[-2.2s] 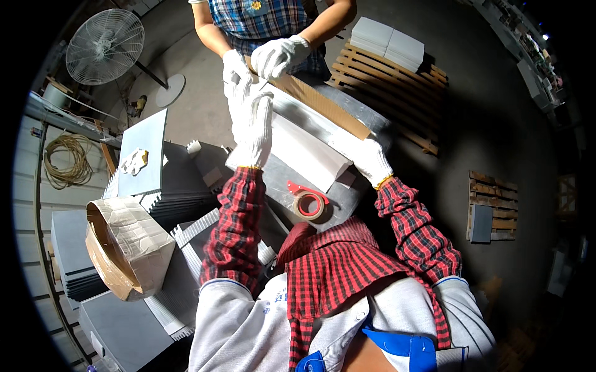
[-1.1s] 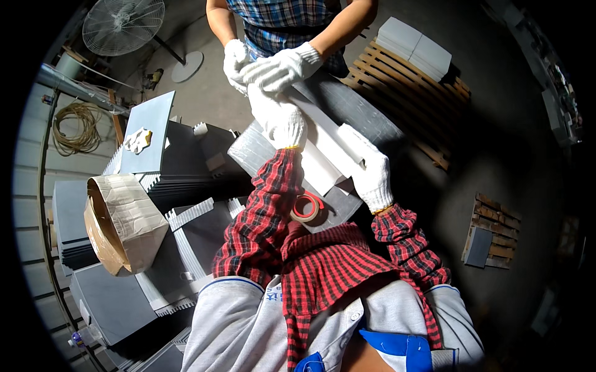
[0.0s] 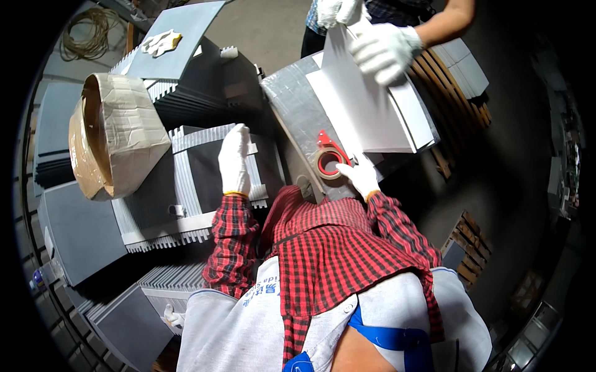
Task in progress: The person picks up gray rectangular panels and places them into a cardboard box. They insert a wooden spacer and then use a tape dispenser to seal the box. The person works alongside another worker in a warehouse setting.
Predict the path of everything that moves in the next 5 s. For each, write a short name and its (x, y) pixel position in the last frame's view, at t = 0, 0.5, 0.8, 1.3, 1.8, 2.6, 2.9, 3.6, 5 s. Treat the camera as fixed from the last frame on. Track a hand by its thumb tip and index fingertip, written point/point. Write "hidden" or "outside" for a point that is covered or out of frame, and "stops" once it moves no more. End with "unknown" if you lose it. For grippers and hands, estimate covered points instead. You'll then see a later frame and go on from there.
white cardboard box of panels: (372, 104) (372, 104) (372, 104) (372, 104) (372, 104) (372, 104) (372, 104) (372, 104) (369, 87)
red tape dispenser: (330, 159) (340, 171) (382, 209) (415, 251) (462, 222) (381, 36) (380, 36) (442, 150) (348, 188)
left hand: (237, 135)/(241, 126) (295, 162)/(305, 178) (337, 159)/(353, 189) (381, 206)/(384, 200) (365, 42)/(345, 55) (342, 25)/(334, 37) (327, 57)/(320, 55) (302, 58)/(316, 33) (404, 141)/(414, 122)
right hand: (340, 169)/(352, 155) (346, 171)/(346, 163) (384, 201)/(388, 177) (411, 238)/(424, 219) (450, 227)/(464, 195) (395, 86)/(399, 57) (396, 87)/(397, 56) (432, 185)/(439, 147) (345, 185)/(350, 181)

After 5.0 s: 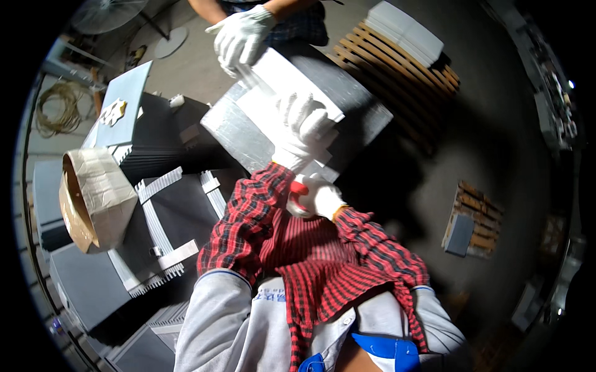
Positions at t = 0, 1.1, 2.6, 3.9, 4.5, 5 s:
white cardboard box of panels: (287, 93) (320, 87) (295, 86) (297, 80) (323, 90) (306, 85)
red tape dispenser: (300, 197) (287, 180) stops
left hand: (331, 132)/(323, 109) (307, 143)/(328, 131) (369, 126)/(330, 123) (301, 43)/(284, 33) (341, 53)/(349, 37) (320, 93)/(349, 65)
right hand: (300, 195)/(306, 190) (317, 109)/(328, 73) (373, 115)/(362, 106) (348, 103)/(350, 64) (336, 106)/(346, 75) (339, 96)/(343, 70)

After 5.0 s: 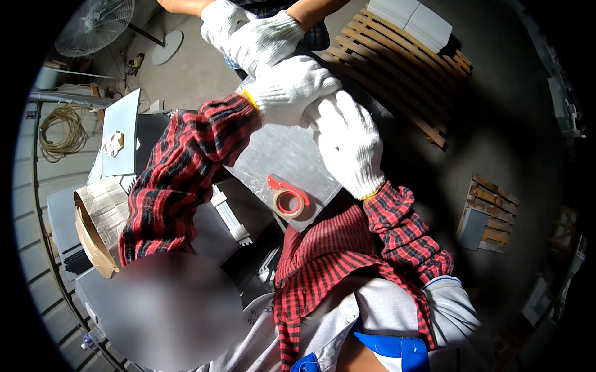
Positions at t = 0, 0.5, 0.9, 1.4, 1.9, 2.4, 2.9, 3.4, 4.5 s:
white cardboard box of panels: (300, 98) (297, 113) (303, 91) (306, 83) (298, 86) stops
red tape dispenser: (289, 198) (289, 198) (290, 199) (352, 247) (376, 237) (379, 254) (256, 116) (234, 76) (242, 86)
left hand: (306, 122)/(336, 87) (304, 120)/(324, 97) (311, 121)/(341, 94) (316, 157)/(326, 136) (340, 184)/(354, 210) (313, 195)/(328, 199) (212, 35)/(212, 46) (240, 48)/(247, 49) (211, 71)/(218, 43)
right hand: (324, 131)/(324, 102) (328, 186)/(345, 150) (298, 196)/(305, 186) (367, 246)/(372, 220) (402, 237)/(414, 210) (397, 262)/(407, 240) (308, 145)/(302, 96) (278, 106)/(273, 65) (281, 119)/(275, 77)

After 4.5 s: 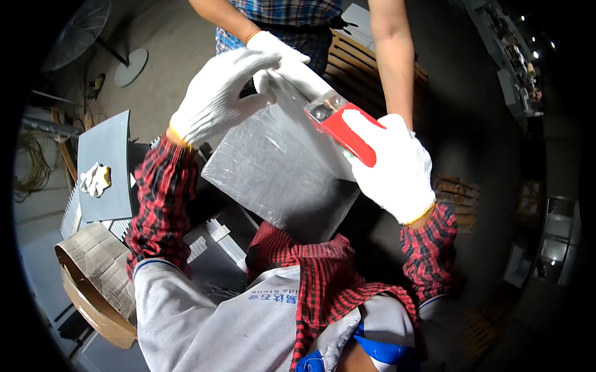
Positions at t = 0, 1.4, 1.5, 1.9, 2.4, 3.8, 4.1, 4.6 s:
white cardboard box of panels: (307, 119) (308, 108) (305, 106) (300, 123) (311, 115) (309, 132) (332, 122) (369, 106)
red tape dispenser: (343, 128) (356, 239) (336, 239) (304, 206) stops
left hand: (260, 98)/(281, 69) (374, 162)/(381, 146) (367, 164)/(377, 147) (363, 166)/(343, 147) (345, 162)/(339, 154) (303, 140)/(294, 152) (337, 124)/(325, 135) (365, 114)/(367, 123)
right hand: (364, 158)/(361, 121) (359, 243)/(360, 237) (342, 240)/(339, 232) (307, 214)/(305, 208) (380, 164)/(399, 131) (373, 131)/(368, 122) (401, 116)/(394, 105) (435, 98)/(435, 95)

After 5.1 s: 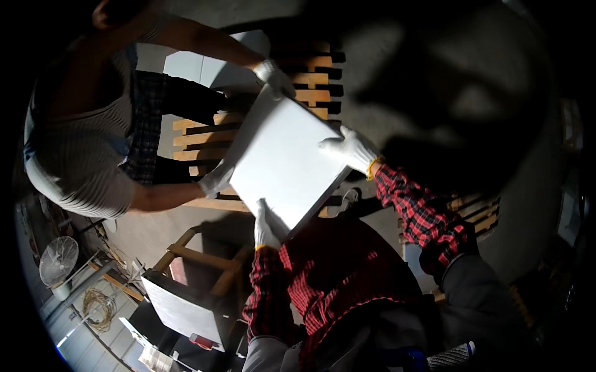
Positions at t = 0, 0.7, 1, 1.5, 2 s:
white cardboard box of panels: (287, 160) (273, 210) (239, 309) (265, 220) (267, 201)
left hand: (258, 201)/(271, 197) (262, 241)/(277, 233) (253, 307)/(239, 286) (240, 183)/(226, 168) (265, 194)/(259, 199)
right hand: (317, 146)/(332, 132) (301, 189)/(311, 158) (256, 296)/(257, 274) (300, 191)/(301, 174) (332, 183)/(345, 182)

